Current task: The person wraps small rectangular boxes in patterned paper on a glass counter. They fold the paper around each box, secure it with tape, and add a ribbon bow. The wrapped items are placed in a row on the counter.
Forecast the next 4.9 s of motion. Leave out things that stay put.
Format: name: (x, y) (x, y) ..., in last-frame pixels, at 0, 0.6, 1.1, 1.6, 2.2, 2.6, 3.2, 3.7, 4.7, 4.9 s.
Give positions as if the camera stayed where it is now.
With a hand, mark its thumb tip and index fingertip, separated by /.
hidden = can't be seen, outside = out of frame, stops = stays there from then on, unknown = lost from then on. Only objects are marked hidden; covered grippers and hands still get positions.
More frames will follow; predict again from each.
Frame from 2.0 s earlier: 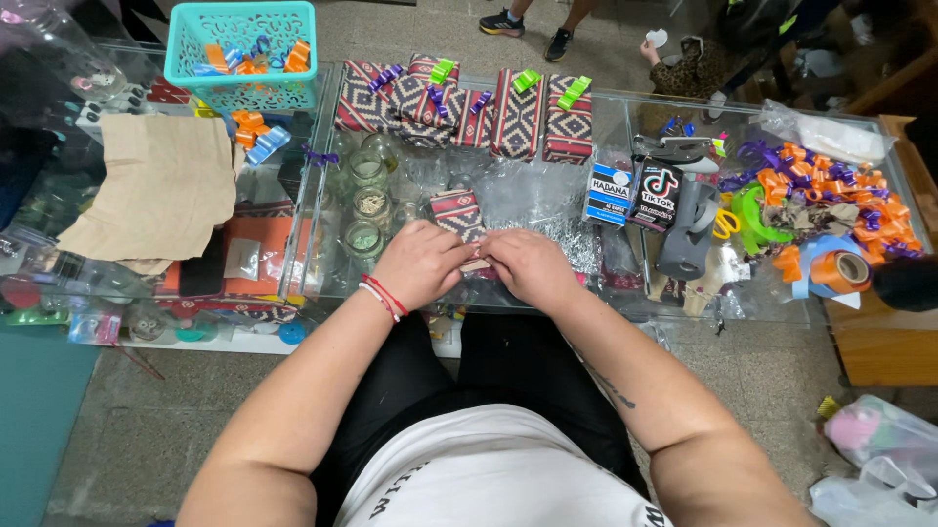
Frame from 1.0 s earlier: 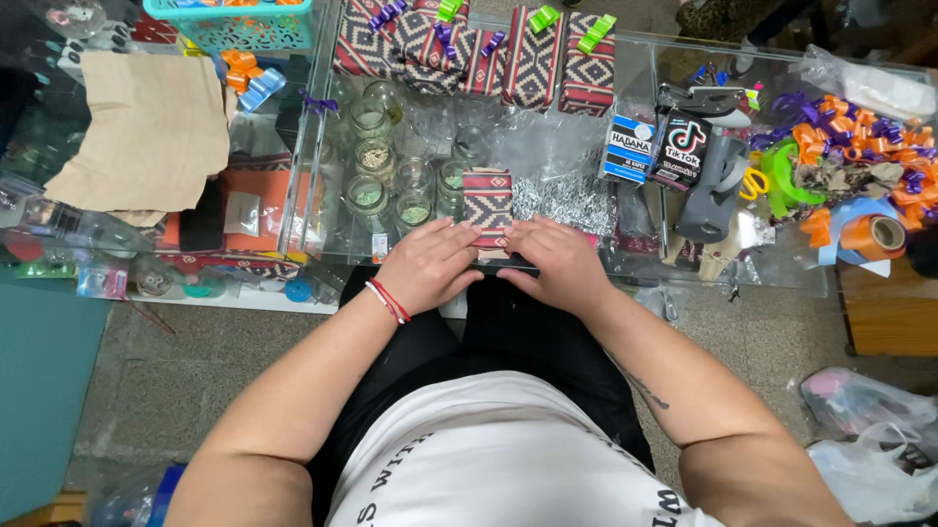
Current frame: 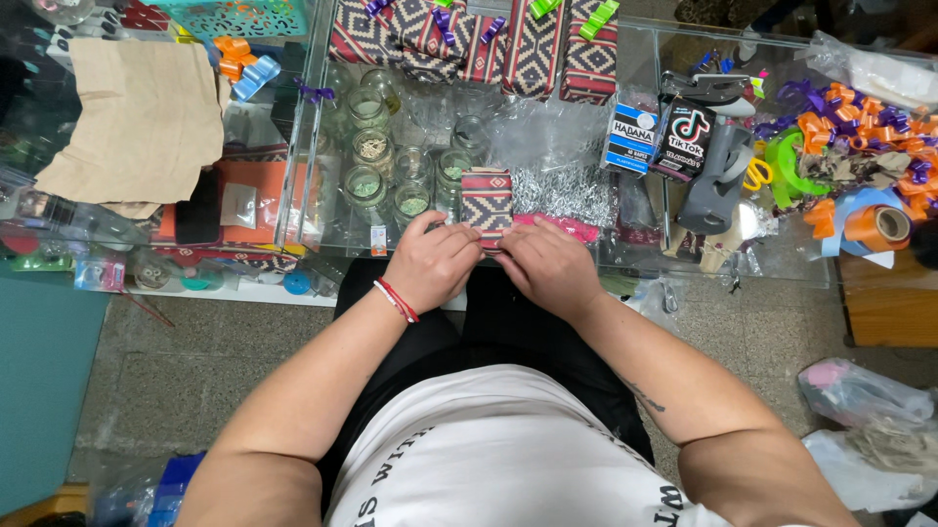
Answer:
small box wrapped in red patterned paper: (487, 208) (483, 179) (479, 168) (476, 161) (472, 157) (471, 155) (474, 160) (471, 161) (480, 184) (481, 184)
left hand: (481, 251)/(480, 249) (478, 219)/(475, 214) (477, 204)/(473, 205) (474, 200)/(478, 199) (477, 200)/(471, 200) (474, 200)/(474, 198) (462, 191)/(479, 178) (455, 177)/(453, 168) (457, 185)/(470, 163) (455, 184)/(469, 163)
right hand: (497, 253)/(500, 242) (494, 218)/(498, 211) (494, 209)/(496, 203) (494, 200)/(496, 195) (491, 196)/(496, 192) (489, 196)/(495, 194) (518, 192)/(500, 181) (516, 191)/(489, 174) (506, 207)/(506, 182) (511, 202)/(510, 177)

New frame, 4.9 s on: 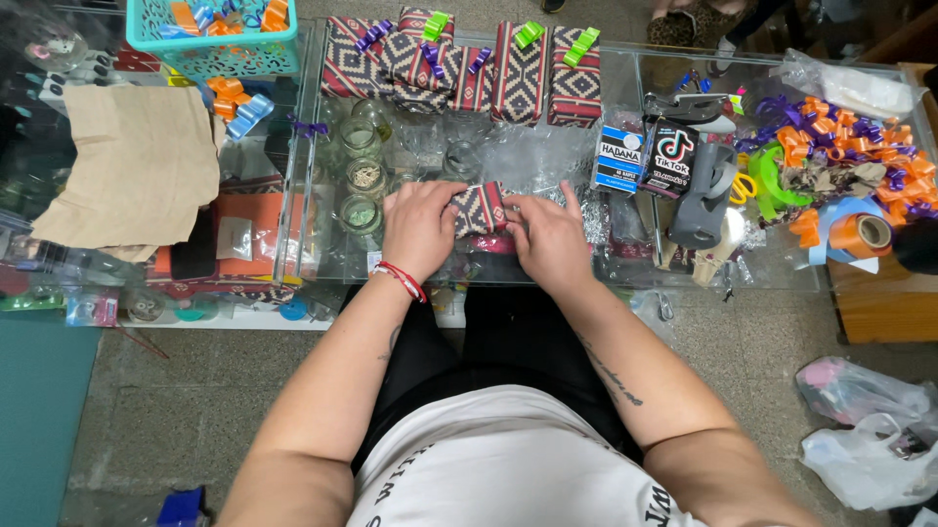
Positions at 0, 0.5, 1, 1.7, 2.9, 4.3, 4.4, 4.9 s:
left hand: (452, 210)/(465, 190) (477, 215)/(475, 186) (481, 216)/(476, 185) (491, 229)/(475, 183) (460, 203)/(455, 198) (453, 204)/(461, 200) (455, 205)/(461, 202) (463, 201)/(458, 203)
right hand: (508, 226)/(506, 201) (511, 224)/(509, 208) (509, 211)/(510, 208) (509, 198)/(508, 192) (497, 201)/(498, 193) (490, 202)/(486, 200) (493, 203)/(489, 205) (495, 214)/(490, 214)

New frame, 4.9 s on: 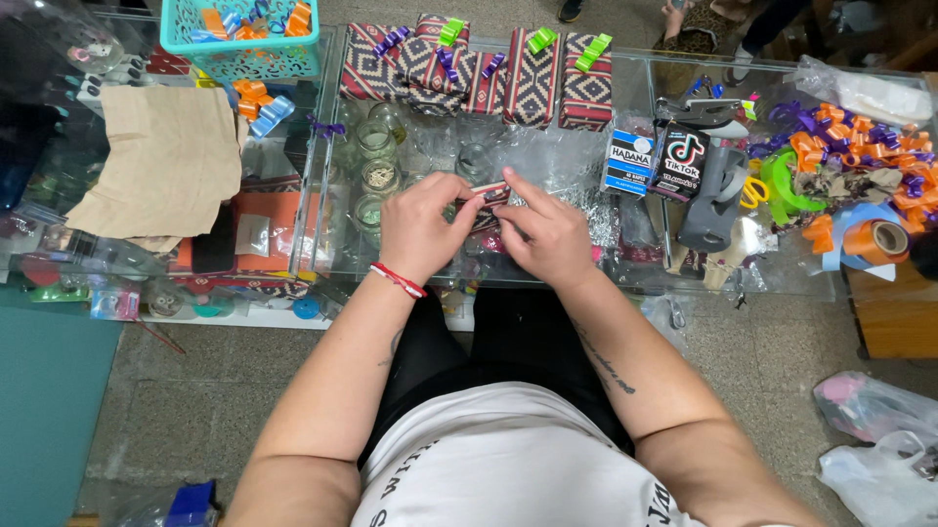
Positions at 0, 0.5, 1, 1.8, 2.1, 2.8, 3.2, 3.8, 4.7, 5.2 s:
piece of clear tape: hidden hidden hidden hidden hidden (703, 246) (668, 248) (492, 184) (497, 176) (492, 172)
left hand: (476, 200)/(471, 202) (481, 199)/(477, 200) (486, 200)/(479, 205) (486, 197)/(477, 202) (485, 197)/(477, 202) (486, 197)/(477, 202) (487, 202)/(481, 204) (487, 203)/(486, 204) (503, 148)/(514, 129) (495, 154)/(497, 149)
right hand: (507, 214)/(502, 214) (696, 263)/(715, 251) (719, 255)/(739, 248) (730, 236)/(726, 232) (726, 239)/(719, 241) (706, 244)/(701, 248) (660, 244)/(673, 236) (498, 187)/(515, 128) (498, 199)/(514, 150) (502, 193)/(527, 141)

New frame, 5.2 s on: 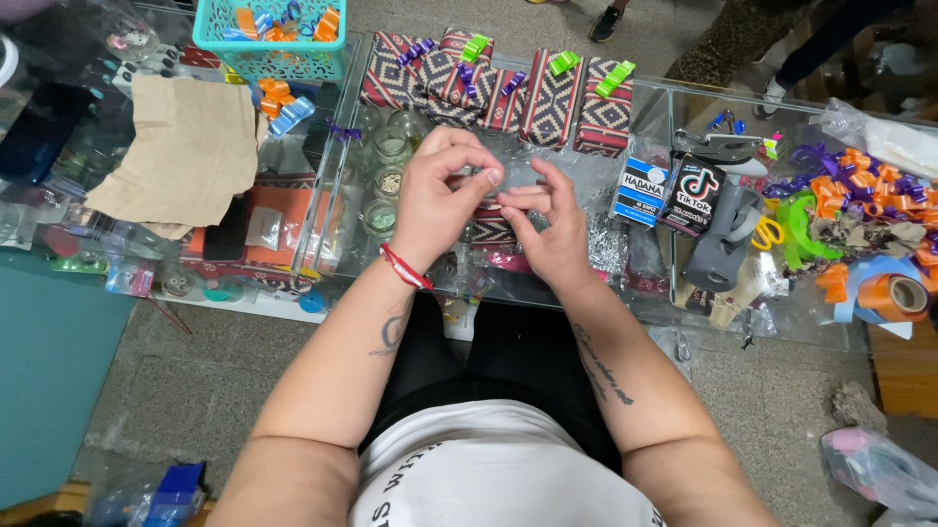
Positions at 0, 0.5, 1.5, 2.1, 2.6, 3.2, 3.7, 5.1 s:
purple ribbon bow: (346, 133) (346, 133) (346, 133) (346, 133) (346, 133) (346, 133) (354, 130) (492, 200)
piece of clear tape: (495, 189) (495, 205) (496, 209) hidden hidden hidden hidden hidden
left hand: (498, 172)/(501, 168) (490, 209)/(494, 203) (488, 219)/(487, 216) (485, 239)/(492, 216) (469, 271)/(477, 215) (418, 181)/(426, 174) (344, 140)/(344, 133) (490, 190)/(489, 203)
right hand: (505, 210)/(534, 161) (503, 213)/(520, 181) (503, 214)/(511, 200) (502, 231)/(499, 225) (500, 256)/(519, 203) (495, 258)/(501, 224) (494, 259)/(499, 226) (483, 243)/(505, 203)

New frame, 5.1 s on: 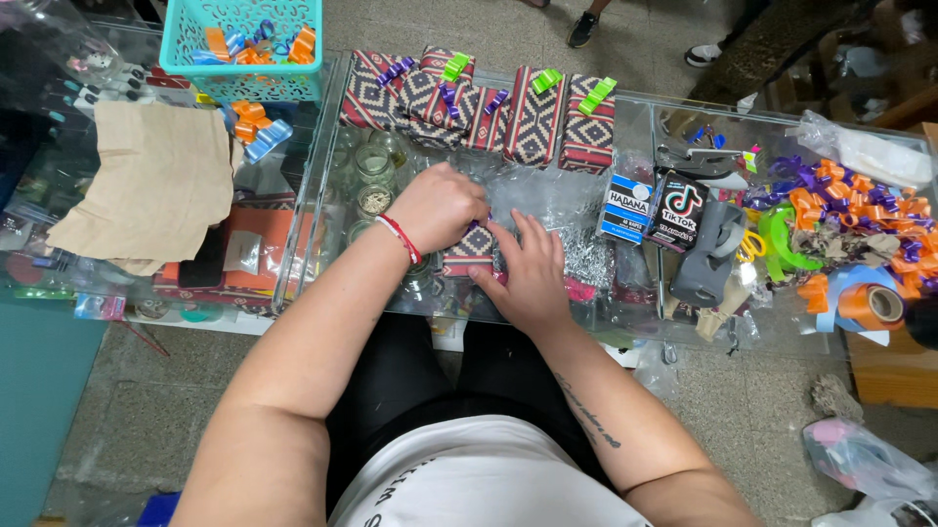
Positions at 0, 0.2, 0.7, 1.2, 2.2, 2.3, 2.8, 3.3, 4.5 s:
small box wrapped in red patterned paper: (471, 249) (469, 249) (468, 248) (475, 253) (479, 222) (484, 215) (541, 125) (530, 125) (530, 125)
purple ribbon bow: (476, 224) (476, 223) (476, 226) (477, 221) (479, 209) (485, 203) (545, 106) stops
wrapping paper sheet with brown back: (151, 180) (151, 180) (151, 180) (151, 180) (151, 180) (151, 180) (151, 180) (151, 180) (381, 235)
left hand: (474, 213)/(474, 226) (473, 216)/(476, 222) (475, 212)/(475, 222) (487, 207)/(481, 216) (498, 257)/(455, 179) (493, 255)/(462, 170) (545, 141)/(519, 73) (477, 142)/(467, 105) (401, 282)/(412, 281)
right hand: (469, 268)/(489, 226) (466, 264)/(490, 224) (466, 270)/(499, 224) (468, 272)/(495, 236) (521, 285)/(491, 235) (523, 284)/(496, 237) (507, 276)/(493, 271) (502, 271)/(482, 268) (524, 260)/(530, 228)

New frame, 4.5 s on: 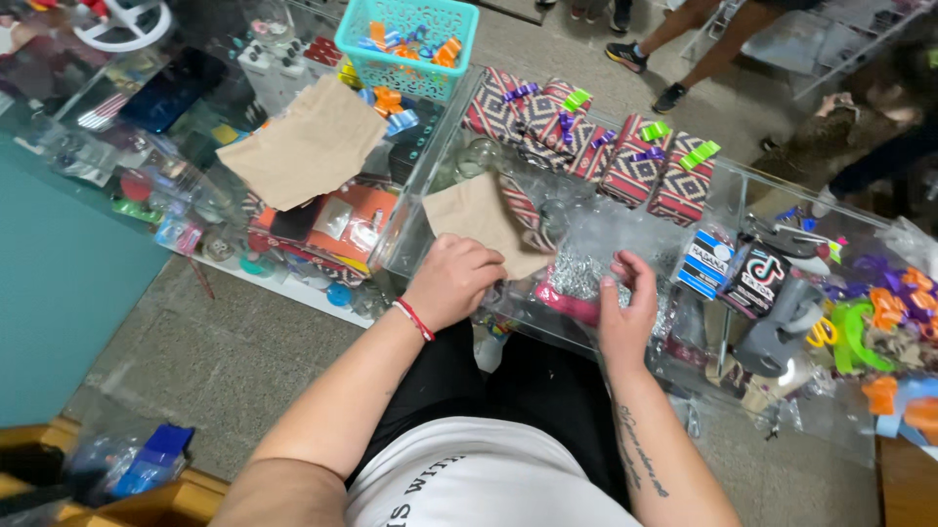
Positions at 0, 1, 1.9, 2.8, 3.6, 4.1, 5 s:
wrapping paper sheet with brown back: (487, 227) (567, 259) (545, 250) (545, 250) (544, 254) (524, 247) (514, 226)
blue and white Habana box: (705, 263) (705, 263) (656, 251) (532, 252) (522, 247) (533, 258) (511, 257)
left hand: (493, 273)/(502, 275) (508, 259)/(515, 232) (483, 235)/(491, 224) (484, 241)/(489, 228) (492, 236)/(489, 193) (519, 279)/(525, 254) (508, 267)/(501, 263)
right hand: (609, 283)/(623, 255) (628, 302)/(627, 303) (646, 276)/(679, 245) (535, 295)/(532, 258) (577, 321)/(573, 305) (539, 334)/(537, 319) (531, 249)/(539, 249)

